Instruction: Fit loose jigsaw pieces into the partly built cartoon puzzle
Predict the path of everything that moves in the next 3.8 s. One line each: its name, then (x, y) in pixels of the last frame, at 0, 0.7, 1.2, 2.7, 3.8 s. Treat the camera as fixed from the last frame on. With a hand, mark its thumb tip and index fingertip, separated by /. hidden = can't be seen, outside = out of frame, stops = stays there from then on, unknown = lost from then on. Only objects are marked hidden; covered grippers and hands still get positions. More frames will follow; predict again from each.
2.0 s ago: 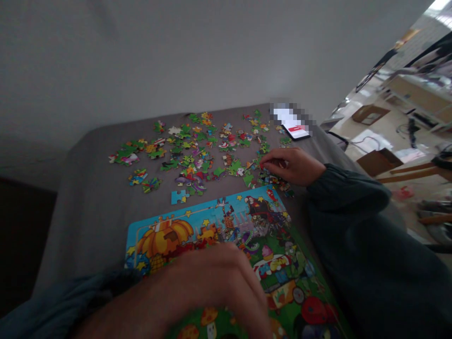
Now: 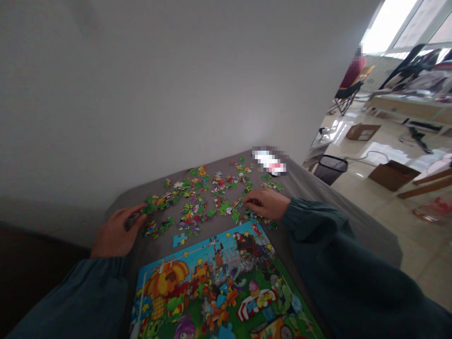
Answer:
green jigsaw piece: (150, 207) (157, 213) (207, 242) hidden hidden
left hand: (145, 213)/(144, 207) (156, 214)/(156, 204) (210, 244)/(209, 227) (157, 218)/(161, 209) (158, 217)/(162, 210)
right hand: (246, 205)/(242, 207) (244, 205)/(239, 206) (217, 232)/(222, 239) (250, 193)/(245, 194) (248, 197)/(244, 199)

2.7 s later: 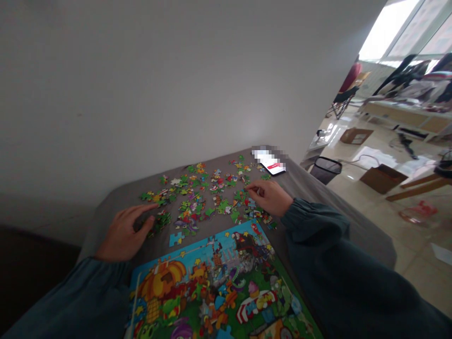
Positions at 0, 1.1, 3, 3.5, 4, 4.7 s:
left hand: (153, 215)/(157, 207) (154, 215)/(157, 207) (202, 202)/(203, 194) unknown
right hand: (250, 192)/(245, 193) (248, 196)/(244, 198) (218, 273)/(228, 267) (224, 251)/(232, 250) (236, 225)/(236, 220) (223, 281)/(213, 268)

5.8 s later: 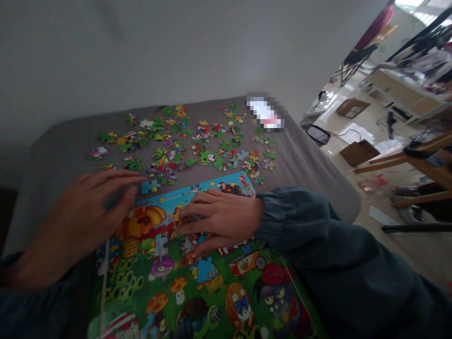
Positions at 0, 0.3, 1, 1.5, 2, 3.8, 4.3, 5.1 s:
sky-blue jigsaw piece with yellow mark: (149, 186) (151, 189) (150, 188) (145, 189) (145, 187) (145, 169) (139, 169) (120, 157)
left hand: (136, 194)/(146, 185) (145, 181)/(147, 175) (144, 191)/(147, 187) (139, 190)/(136, 189) (137, 188)/(135, 187) (134, 171)/(139, 167) (130, 172)/(137, 165) (113, 154)/(118, 152)
right hand: (192, 262)/(175, 235) (182, 259)/(170, 239) (200, 171)/(190, 172) (297, 130)/(299, 129) (295, 145)/(303, 143) (240, 136)/(231, 130) (293, 131)/(293, 127) (294, 145)/(300, 149)

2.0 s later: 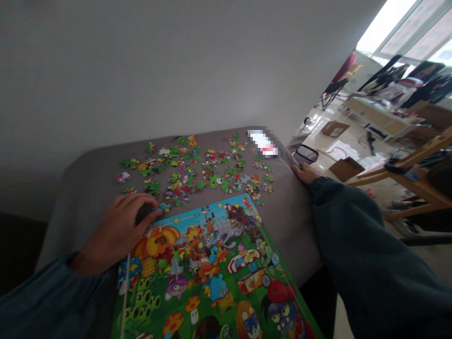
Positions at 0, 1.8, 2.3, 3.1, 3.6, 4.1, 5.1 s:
sky-blue jigsaw piece with yellow mark: (164, 207) (167, 192) (165, 193) (151, 183) (175, 210) (177, 215) (186, 222)
left hand: (160, 209)/(155, 208) (162, 195)/(162, 190) (160, 196)/(162, 189) (149, 182)/(147, 179) (170, 209)/(171, 207) (177, 214)/(179, 208) (186, 226)/(187, 225)
right hand: (290, 166)/(297, 164) (244, 161)/(237, 156) (288, 155)/(287, 151) (290, 166)/(295, 169) (291, 167)/(294, 165) (292, 165)/(297, 157) (201, 241)/(192, 233)

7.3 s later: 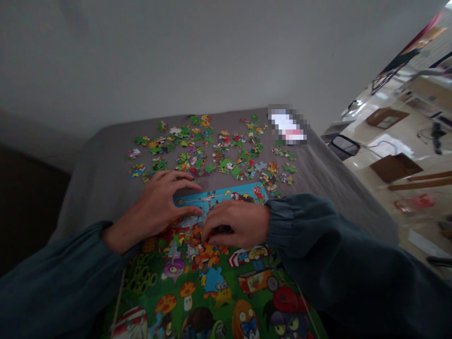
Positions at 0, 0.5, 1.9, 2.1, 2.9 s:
orange jigsaw piece: (206, 255) (206, 255) (234, 233) (237, 240) (241, 274)
plain blue jigsaw piece: (213, 281) (213, 281) (209, 296) (203, 310) (203, 309)
left hand: (204, 208)/(198, 190) (204, 203)/(196, 183) outside/(217, 288) (171, 323)/(203, 294) (210, 268)/(212, 249)
right hand: (207, 244)/(201, 246) (206, 240)/(201, 244) (233, 224)/(230, 227) (235, 234)/(230, 236) (239, 267)/(228, 263)

